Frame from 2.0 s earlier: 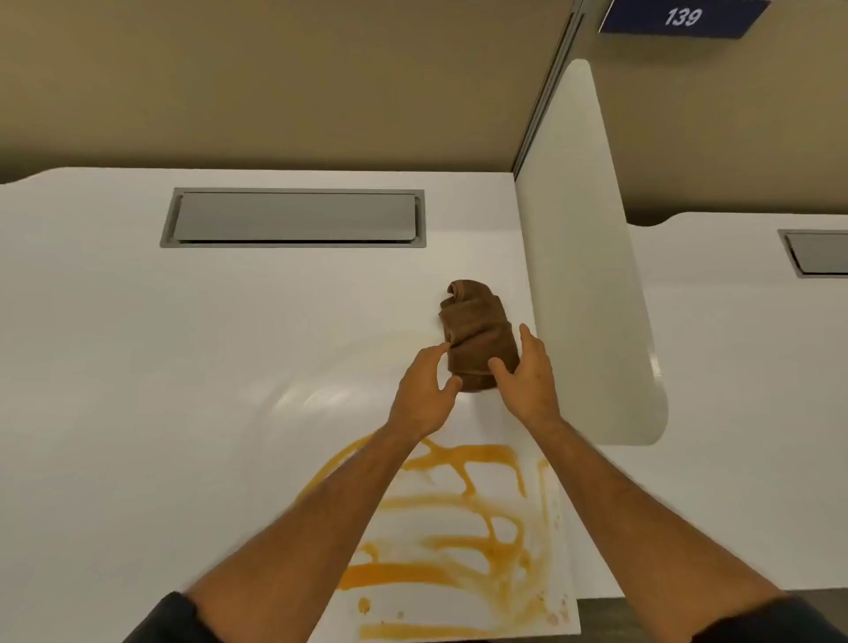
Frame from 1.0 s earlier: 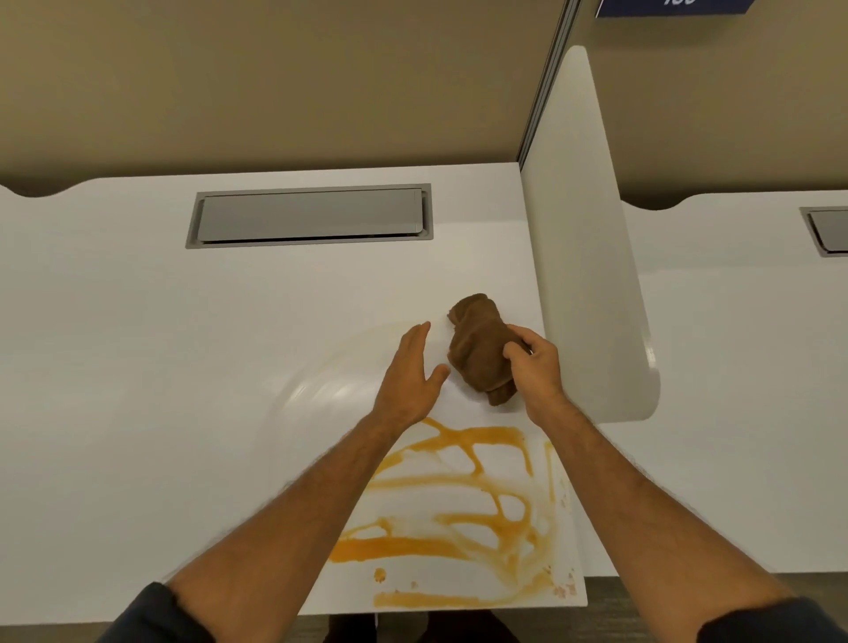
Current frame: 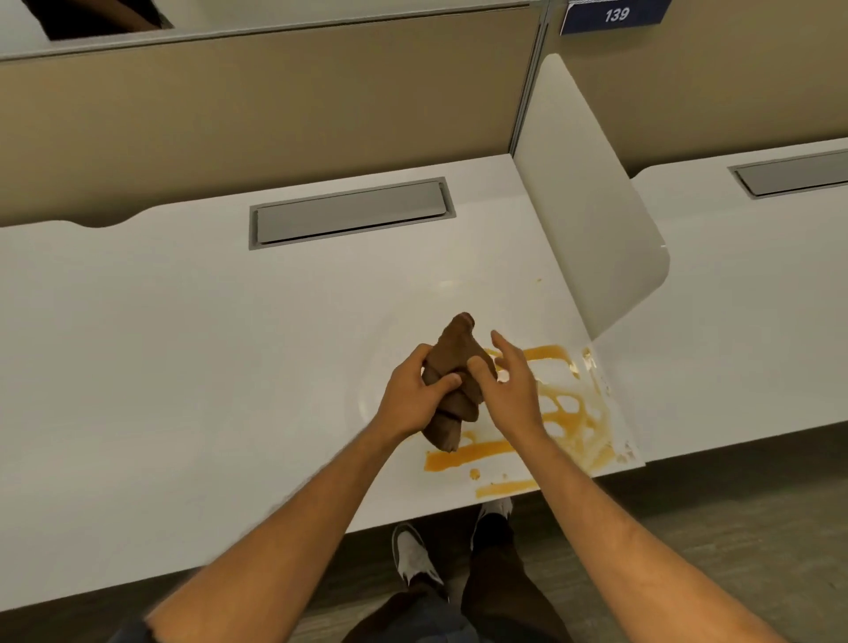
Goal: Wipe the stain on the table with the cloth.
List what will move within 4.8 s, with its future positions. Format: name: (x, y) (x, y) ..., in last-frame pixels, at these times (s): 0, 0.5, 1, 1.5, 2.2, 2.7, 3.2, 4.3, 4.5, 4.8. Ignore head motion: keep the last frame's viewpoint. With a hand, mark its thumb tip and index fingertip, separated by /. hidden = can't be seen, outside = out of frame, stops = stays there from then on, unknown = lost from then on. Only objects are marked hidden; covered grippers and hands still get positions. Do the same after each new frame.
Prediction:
brown cloth: (453, 378) (467, 428) (475, 375) (433, 372) (444, 355) (415, 374) (394, 399) (412, 327) (389, 346) (376, 407)
left hand: (458, 374)/(450, 360) (447, 424)/(445, 395) (383, 430)/(366, 392) (381, 433)/(367, 396) (383, 434)/(367, 393) (384, 433)/(368, 393) (380, 435)/(365, 393) (362, 439)/(338, 396) (360, 438)/(337, 396) (342, 434)/(334, 398)
right hand: (471, 359)/(487, 332) (466, 407)/(458, 397) (478, 354)/(475, 354) (419, 367)/(440, 341) (445, 349)/(449, 325) (410, 379)/(420, 347) (391, 390)/(398, 363) (392, 330)/(405, 304) (381, 366)/(378, 334) (375, 423)/(364, 401)

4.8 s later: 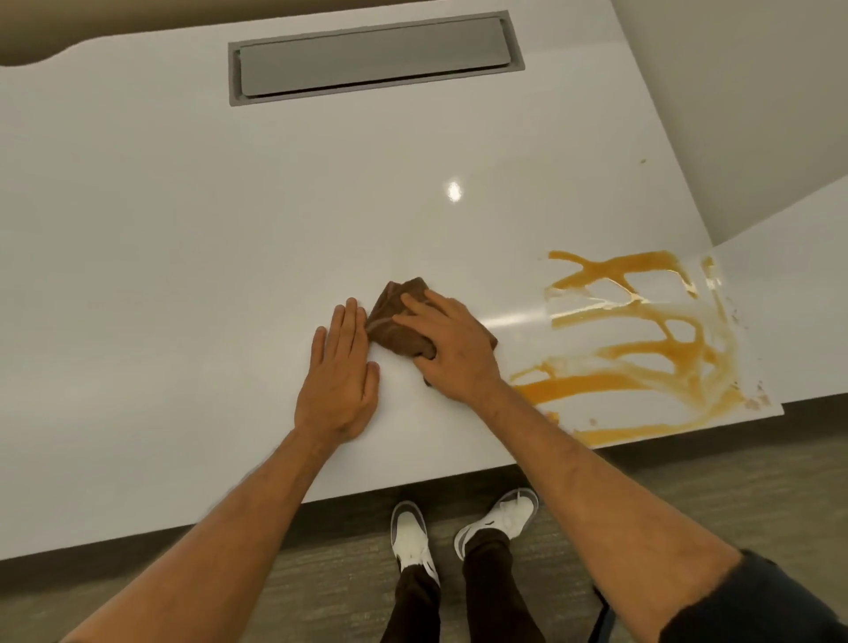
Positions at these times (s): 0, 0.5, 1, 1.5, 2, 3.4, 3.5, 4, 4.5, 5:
brown cloth: (417, 326) (421, 409) (530, 405) (520, 389) (467, 388) (469, 465) (514, 490) (575, 433) (558, 400) (529, 352)
left hand: (370, 360)/(358, 312) (374, 363)/(360, 316) (369, 365)/(360, 314) (393, 371)/(363, 314) (395, 372)/(363, 314) (396, 378)/(379, 320) (411, 388)/(401, 327) (450, 387)/(436, 321) stops
right hand: (416, 348)/(401, 317) (412, 430)/(396, 405) (533, 405)/(540, 351) (488, 406)/(523, 362) (459, 377)/(465, 340) (474, 483)/(456, 455) (516, 484)/(514, 444) (556, 461)/(582, 414) (531, 408)/(552, 371) (523, 342)/(523, 304)

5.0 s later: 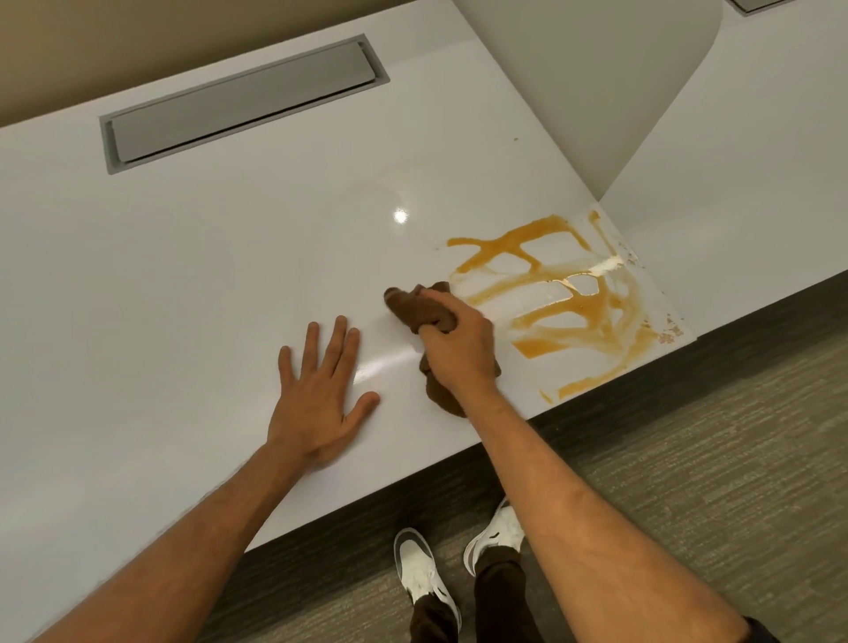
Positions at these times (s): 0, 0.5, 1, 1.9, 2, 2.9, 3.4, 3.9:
brown cloth: (437, 338) (446, 308) (418, 266) (435, 317) (446, 282) (367, 244) (374, 361) (480, 393)
left hand: (376, 389)/(351, 330) (378, 390)/(344, 327) (379, 390)/(345, 329) (375, 388)/(335, 325) (375, 393)/(335, 331) (375, 385)/(333, 324) (370, 383)/(327, 321) (374, 392)/(340, 329)
right hand: (428, 330)/(420, 293) (415, 325)/(449, 286) (400, 282)/(414, 243) (440, 302)/(440, 264) (444, 280)/(464, 237) (342, 275)/(354, 238) (369, 397)/(353, 370) (500, 406)/(487, 366)

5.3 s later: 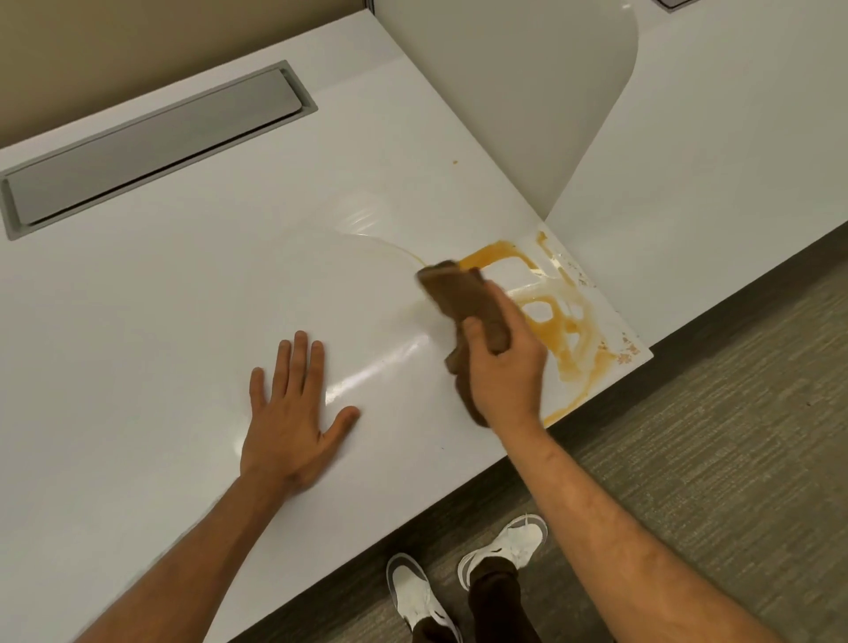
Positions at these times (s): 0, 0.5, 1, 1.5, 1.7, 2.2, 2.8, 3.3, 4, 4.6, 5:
brown cloth: (466, 331) (501, 281) (412, 247) (322, 319) (394, 280) (465, 228) (265, 298) (360, 374) (559, 341) (567, 326) (481, 351)
left hand: (351, 404)/(313, 343) (352, 403)/(314, 344) (352, 403)/(313, 344) (346, 397)/(295, 339) (346, 398)/(295, 339) (351, 399)/(304, 343) (340, 392)/(283, 338) (345, 397)/(290, 338) (356, 405)/(309, 341) stops
right hand: (473, 316)/(493, 277) (489, 273)/(520, 260) (375, 262)/(399, 226) (333, 344)/(306, 316) (405, 286)/(390, 243) (439, 217)/(482, 194) (275, 331)/(253, 291) (377, 407)/(353, 374) (568, 347)/(585, 304) (553, 356)/(568, 317) (458, 386)/(472, 347)

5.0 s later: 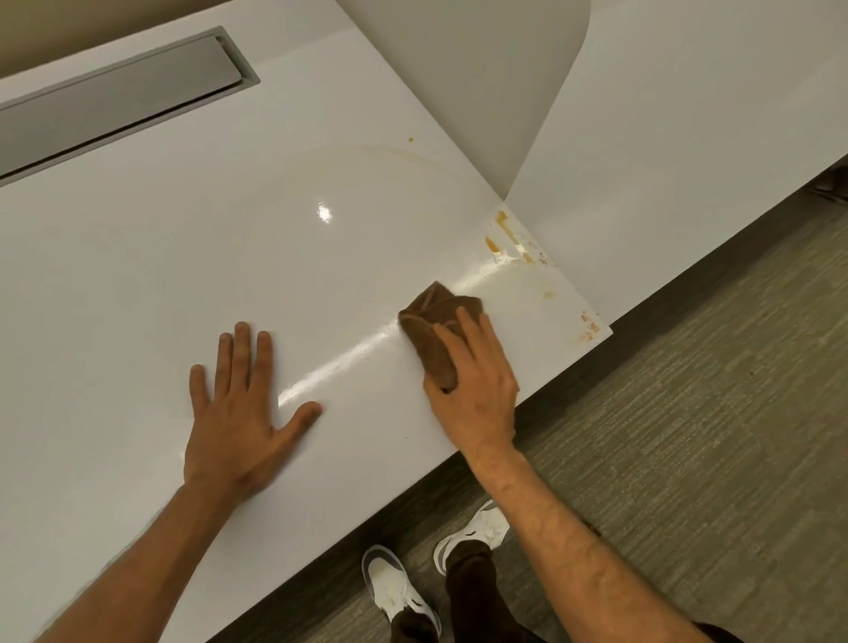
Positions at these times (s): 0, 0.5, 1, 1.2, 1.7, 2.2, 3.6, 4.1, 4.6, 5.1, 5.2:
brown cloth: (443, 335) (514, 339) (480, 322) (537, 301) (474, 227) (370, 292) (453, 365) (504, 304) (441, 180) (309, 154) (275, 177)
right hand: (420, 373)/(434, 331) (493, 348)/(518, 308) (486, 321)/(501, 278) (517, 295)/(553, 266) (453, 239)/(480, 201) (382, 323)/(368, 289) (446, 406)/(454, 360) (471, 332)/(508, 289) (432, 184)/(455, 162) (305, 185)/(309, 148) (267, 220)/(269, 189)

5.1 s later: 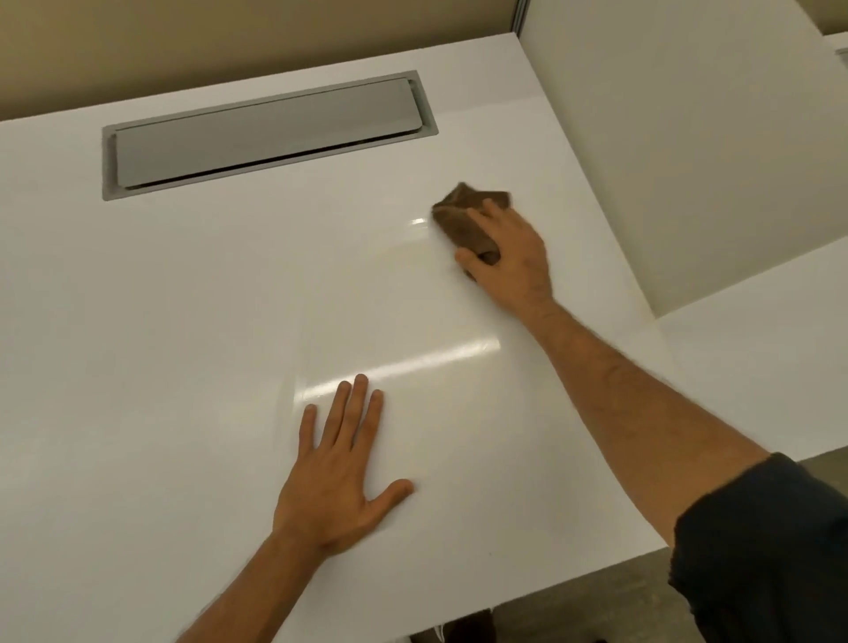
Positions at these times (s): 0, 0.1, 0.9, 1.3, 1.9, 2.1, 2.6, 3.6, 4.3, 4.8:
brown cloth: (472, 224) (435, 243) (546, 435) (626, 466) (421, 548) (516, 503) (712, 461) outside outside (548, 624)
left hand: (409, 475)/(372, 393) (408, 474)/(365, 390) (406, 487)/(366, 396) (408, 486)/(378, 398) (400, 488)/(389, 409) (403, 498)/(391, 415) (409, 506)/(396, 418) (611, 554)/(618, 473) (612, 563)/(622, 477) (612, 563)/(626, 480)
right hand: (459, 254)/(472, 217) (415, 283)/(424, 250) (561, 474)/(562, 430) (570, 502)/(616, 466) (430, 590)/(435, 543) (524, 548)/(536, 508) (698, 492)/(724, 457) outside/(717, 615) outside (527, 597)/(608, 593)

